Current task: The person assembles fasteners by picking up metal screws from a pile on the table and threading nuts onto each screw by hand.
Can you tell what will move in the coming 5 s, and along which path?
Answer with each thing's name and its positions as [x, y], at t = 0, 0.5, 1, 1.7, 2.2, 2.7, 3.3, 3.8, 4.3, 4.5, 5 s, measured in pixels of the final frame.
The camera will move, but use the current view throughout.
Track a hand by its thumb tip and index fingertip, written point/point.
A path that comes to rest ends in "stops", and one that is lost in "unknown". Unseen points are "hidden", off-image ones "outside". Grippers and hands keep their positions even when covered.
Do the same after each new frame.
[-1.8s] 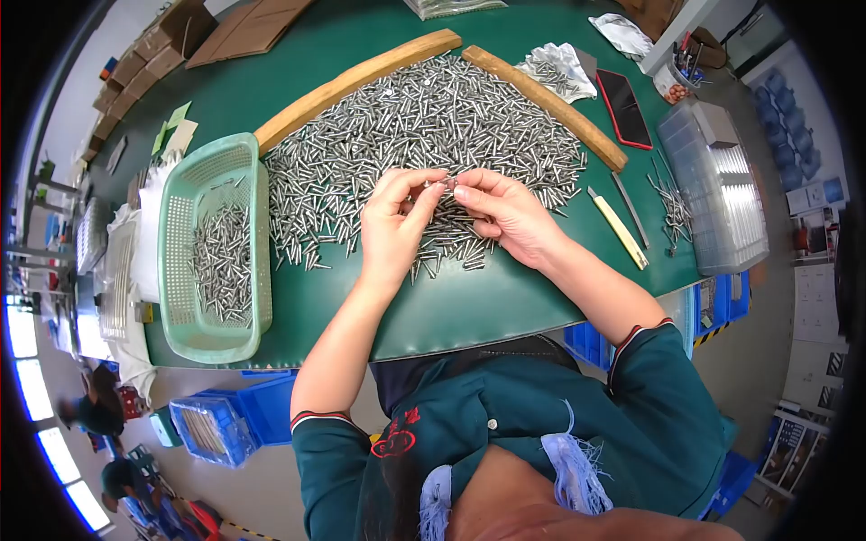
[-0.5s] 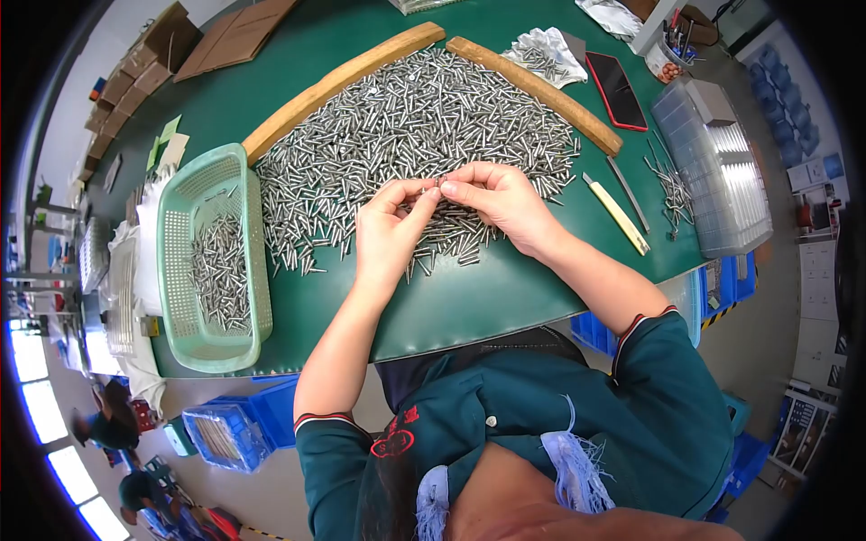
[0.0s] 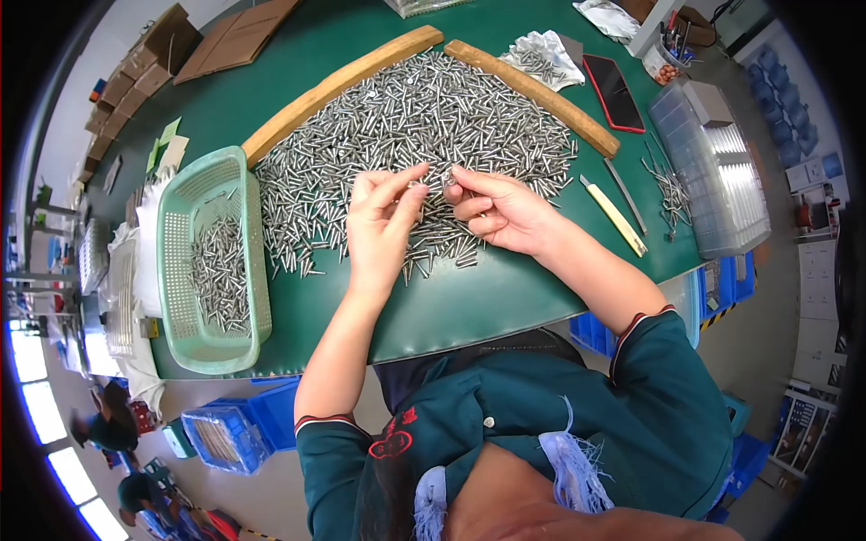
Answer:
silver metal screw: [447, 177] [461, 201] hidden hidden hidden hidden hidden hidden hidden hidden hidden
silver metal screw: hidden hidden hidden hidden [434, 190] [436, 187] [427, 180] [435, 190] [435, 192] [437, 192] [531, 52]
left hand: [420, 189]/[422, 169] [406, 177]/[418, 164] [440, 203]/[433, 172] [418, 211]/[407, 186] [431, 196]/[428, 179] [432, 197]/[433, 174] [417, 187]/[420, 171] [433, 201]/[420, 172] [431, 198]/[420, 162] [433, 201]/[420, 161] [410, 184]/[403, 159]
right hand: [462, 169]/[458, 181] [455, 184]/[445, 198] [456, 179]/[447, 197] [451, 182]/[429, 179] [450, 181]/[437, 189] [451, 181]/[446, 189] [466, 180]/[463, 181] [441, 194]/[440, 194] [441, 197]/[441, 198] [442, 194]/[441, 200] [536, 57]/[540, 59]

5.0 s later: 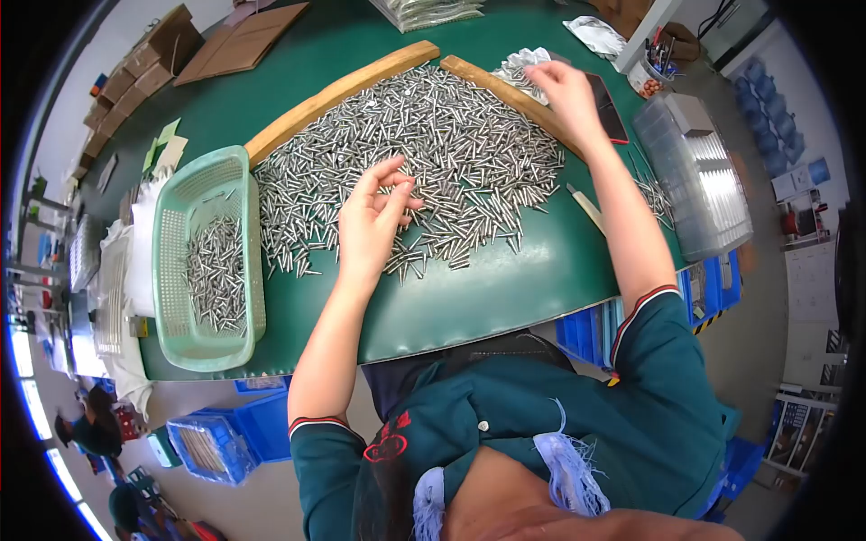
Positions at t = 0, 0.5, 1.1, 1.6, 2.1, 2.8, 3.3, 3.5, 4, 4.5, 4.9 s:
silver metal screw: hidden [394, 174] [432, 186] [436, 185] [436, 189] [443, 198] [471, 200] hidden hidden hidden hidden
silver metal screw: hidden hidden hidden hidden hidden hidden hidden hidden [406, 188] [436, 180] [434, 187]
left hand: [409, 186]/[402, 162] [385, 183]/[389, 170] [422, 195]/[426, 184] [425, 191]/[431, 181] [431, 196]/[436, 186] [442, 212]/[429, 162] [423, 198]/[408, 158] [425, 228]/[410, 185] [412, 192]/[408, 182] [427, 196]/[427, 177] [434, 197]/[436, 177]
right hand: [527, 72]/[530, 74] [442, 232]/[450, 201] [450, 191]/[437, 199] [449, 190]/[439, 186] [442, 193]/[436, 197] [452, 184]/[435, 199] [463, 166]/[458, 194] [479, 149]/[477, 179] [444, 190]/[439, 199] [448, 185]/[442, 194] [449, 185]/[438, 197]

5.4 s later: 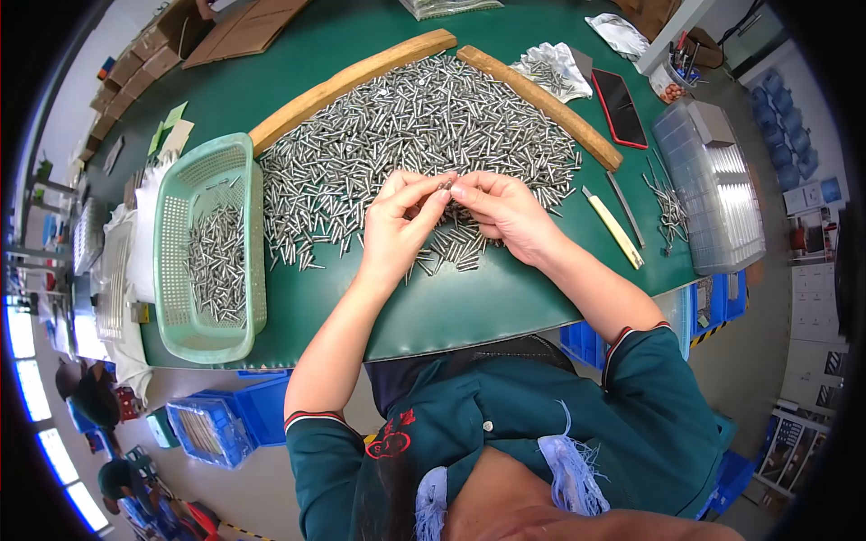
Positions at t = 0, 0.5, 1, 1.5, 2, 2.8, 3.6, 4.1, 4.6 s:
handful of silver screws: hidden hidden [496, 218] [494, 195] [494, 208] hidden hidden hidden hidden
left hand: [445, 197]/[449, 173] [453, 205]/[455, 177] [454, 204]/[456, 176] [416, 187]/[407, 151] [415, 207]/[416, 195] [436, 197]/[439, 178] [444, 209]/[448, 187] [445, 207]/[439, 195] [447, 210]/[444, 183]
right hand: [460, 185]/[451, 196] [466, 178]/[456, 195] [467, 177]/[460, 198] [491, 158]/[482, 175] [474, 169]/[451, 174] [460, 185]/[458, 199] [455, 200]/[454, 205] [457, 194]/[458, 196] [456, 202]/[456, 194]

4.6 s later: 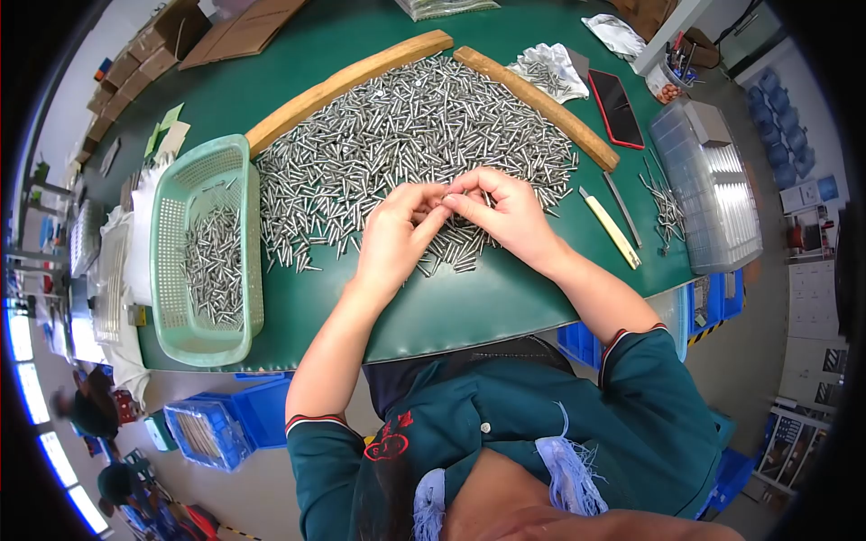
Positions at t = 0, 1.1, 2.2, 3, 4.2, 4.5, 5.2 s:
silver metal screw: [445, 197] [473, 185] hidden hidden hidden hidden hidden
silver metal screw: hidden hidden [446, 192] [421, 187] [443, 197] stops
left hand: [444, 211]/[441, 184] [432, 202]/[424, 157] [439, 197]/[444, 185] [428, 193]/[434, 179] [441, 202]/[450, 184] stops
right hand: [453, 203]/[453, 195] [475, 168]/[470, 187] [459, 187]/[450, 197] [450, 203]/[453, 207] [450, 208]/[451, 203] [453, 200]/[444, 199] [455, 201]/[447, 200]

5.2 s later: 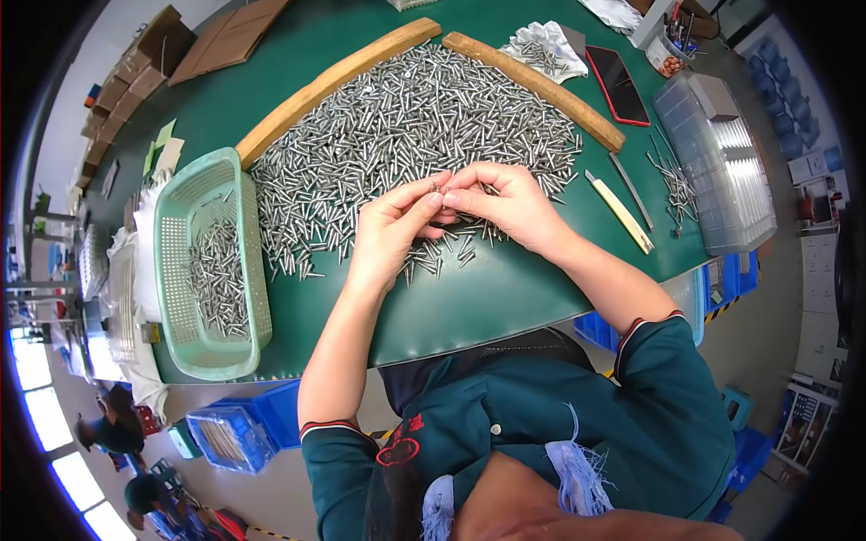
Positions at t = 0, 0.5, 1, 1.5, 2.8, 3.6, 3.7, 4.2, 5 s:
silver metal screw: [438, 191] [440, 190] [451, 200] [451, 203] [445, 190] hidden hidden hidden hidden
handful of silver screws: hidden hidden hidden hidden [486, 215] [507, 192] [503, 193] hidden hidden
left hand: [437, 195]/[444, 177] [433, 199]/[433, 180] [442, 200]/[445, 178] [445, 200]/[449, 179] [446, 204]/[446, 175] [425, 195]/[424, 187] [425, 196]/[422, 188] [439, 189]/[437, 177] [438, 189]/[445, 182]
right hand: [452, 198]/[444, 197] [452, 200]/[443, 196] [455, 184]/[449, 199] [452, 183]/[449, 202] [460, 180]/[459, 197] [491, 132]/[493, 165] [483, 142]/[477, 169] [454, 183]/[454, 195] [466, 173]/[458, 182]

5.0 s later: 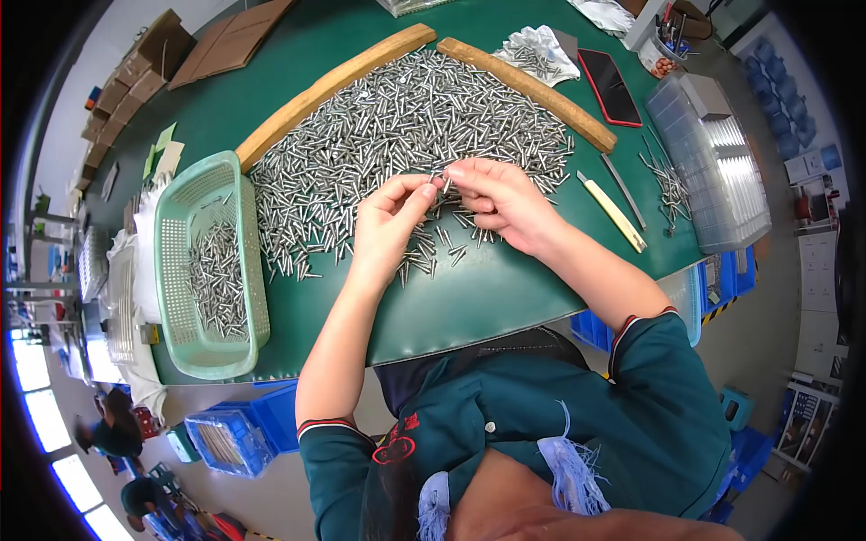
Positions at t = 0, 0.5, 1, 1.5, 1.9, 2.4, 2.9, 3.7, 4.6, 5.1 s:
silver metal screw: [445, 181] [441, 173] [506, 70] hidden hidden hidden hidden hidden hidden hidden
handful of silver screws: hidden hidden hidden [520, 144] [489, 191] [480, 206] hidden hidden hidden hidden
left hand: [431, 190]/[438, 183] [427, 188]/[430, 173] [422, 192]/[413, 165] [381, 195]/[354, 171] [412, 207]/[400, 189] [409, 194]/[404, 185] [416, 195]/[412, 183] stops
right hand: [458, 174]/[450, 183] [452, 172]/[448, 194] [518, 75]/[508, 77] [505, 92]/[497, 87] [475, 140]/[450, 139] [464, 146]/[467, 186] [433, 177]/[430, 206] [432, 183]/[437, 200] [426, 193]/[426, 204] [429, 187]/[427, 200]

